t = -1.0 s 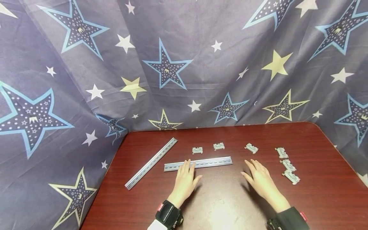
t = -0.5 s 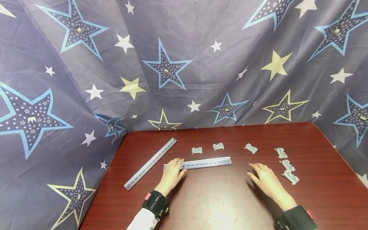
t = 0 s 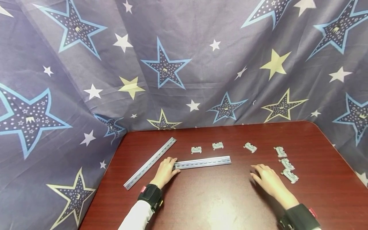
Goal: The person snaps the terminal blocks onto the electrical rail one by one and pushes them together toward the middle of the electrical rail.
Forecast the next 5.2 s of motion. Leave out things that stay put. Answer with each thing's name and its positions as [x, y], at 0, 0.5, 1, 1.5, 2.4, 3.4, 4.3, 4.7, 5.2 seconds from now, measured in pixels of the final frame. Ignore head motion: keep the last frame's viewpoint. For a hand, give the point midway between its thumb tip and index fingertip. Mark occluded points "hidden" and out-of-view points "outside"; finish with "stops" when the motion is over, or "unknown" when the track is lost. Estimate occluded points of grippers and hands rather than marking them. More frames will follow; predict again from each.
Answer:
silver slotted metal rail: [197, 163] [197, 163] [197, 163] [199, 164] [209, 166] [219, 168] [227, 170] stops
left hand: [172, 164] [171, 165] [172, 165] [173, 166] [181, 167] [191, 169] [197, 170] [195, 170] [193, 171]
right hand: [244, 169] [245, 170] [244, 169] [240, 167] [227, 164] [233, 167] [239, 169] [239, 169] [238, 161]

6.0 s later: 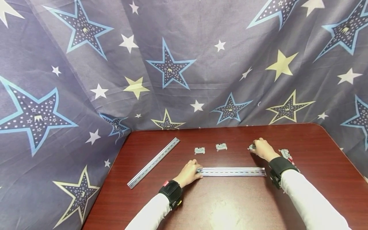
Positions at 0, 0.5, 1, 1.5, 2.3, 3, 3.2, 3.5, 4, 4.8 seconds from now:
gray terminal block: [252, 149] [252, 148] [252, 148] [251, 149] [249, 150] [241, 152] [240, 153] [236, 155] [228, 160] [217, 167]
right hand: [245, 147] [244, 149] [244, 148] [244, 148] [241, 148] [234, 149] [233, 150] [230, 151] [222, 156] [211, 163]

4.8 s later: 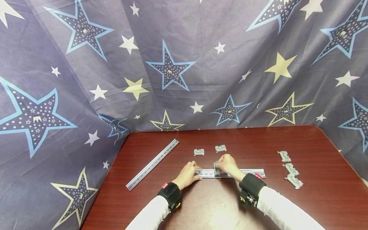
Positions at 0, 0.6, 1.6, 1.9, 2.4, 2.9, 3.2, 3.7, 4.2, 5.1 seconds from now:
gray terminal block: [217, 169] [212, 171] [209, 173] stops
right hand: [210, 165] [205, 168] [203, 169] [203, 169] [202, 167] [200, 165] [201, 164] [200, 164] [204, 160] [196, 151]

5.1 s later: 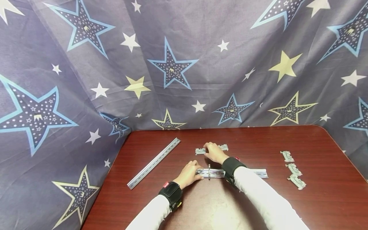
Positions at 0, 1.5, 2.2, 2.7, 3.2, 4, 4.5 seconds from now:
gray terminal block: [201, 151] [201, 153] [201, 154] [201, 155] [204, 152] [211, 153] [213, 155]
right hand: [197, 150] [196, 154] [195, 152] [195, 152] [199, 149] [205, 151] [207, 153]

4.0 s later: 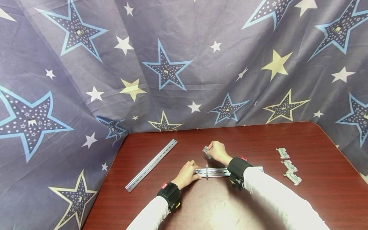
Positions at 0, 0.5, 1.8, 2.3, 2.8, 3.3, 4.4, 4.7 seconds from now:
gray terminal block: [207, 152] [210, 155] [216, 169] [215, 171] stops
right hand: [202, 151] [204, 153] [209, 168] [210, 170] [209, 170] [209, 168] [206, 165] [206, 166]

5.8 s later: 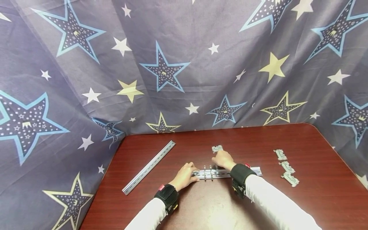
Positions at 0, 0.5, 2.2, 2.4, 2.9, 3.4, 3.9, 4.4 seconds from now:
right hand: [208, 160] [209, 155] [207, 151] [208, 151] [211, 151] [211, 153] stops

